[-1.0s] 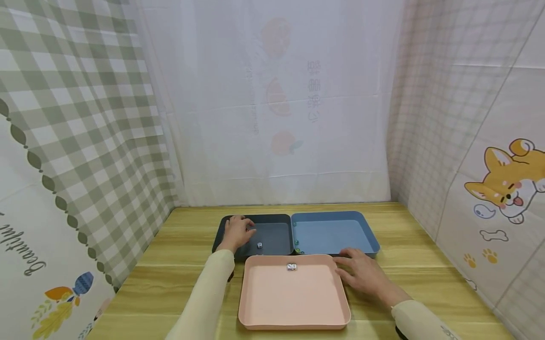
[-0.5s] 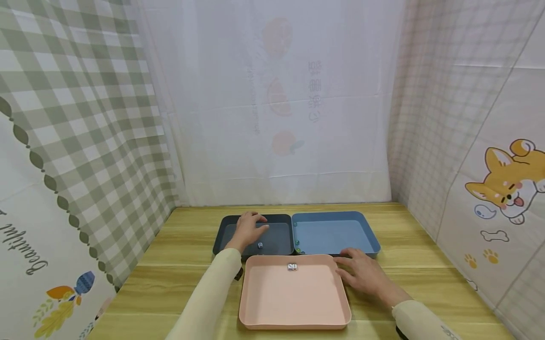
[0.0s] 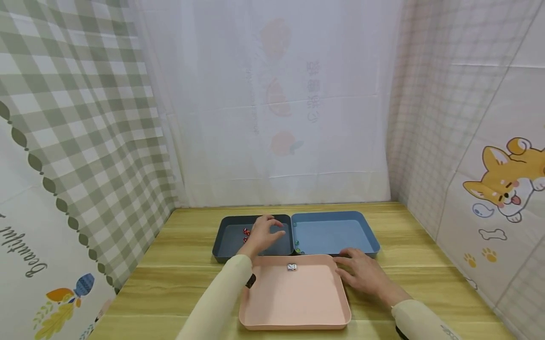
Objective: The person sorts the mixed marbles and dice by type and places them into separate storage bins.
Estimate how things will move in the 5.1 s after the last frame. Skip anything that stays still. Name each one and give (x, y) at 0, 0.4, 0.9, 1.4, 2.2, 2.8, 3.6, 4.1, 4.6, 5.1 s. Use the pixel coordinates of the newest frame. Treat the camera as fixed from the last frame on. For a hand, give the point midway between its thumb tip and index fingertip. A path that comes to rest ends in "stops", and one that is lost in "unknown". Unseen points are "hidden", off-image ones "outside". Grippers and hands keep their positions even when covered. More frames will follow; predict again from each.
white die: (290, 267) (290, 267) (290, 267) (290, 268) (290, 268) (287, 260) (282, 250) (269, 240) (260, 233) (257, 233)
left hand: (289, 232) (300, 244) (303, 262) (299, 271) (297, 273) (297, 271) (287, 254) (274, 245) (264, 237) (260, 236)

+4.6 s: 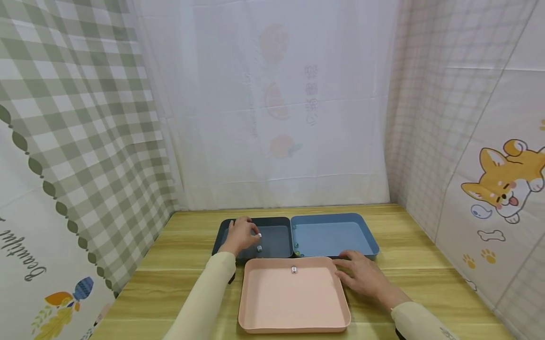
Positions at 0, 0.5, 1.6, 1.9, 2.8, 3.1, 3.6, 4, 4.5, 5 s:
white die: (260, 235) (256, 235) (252, 249) stops
left hand: (264, 240) (260, 239) (263, 234) (268, 231) (291, 244) (296, 256) (300, 271) stops

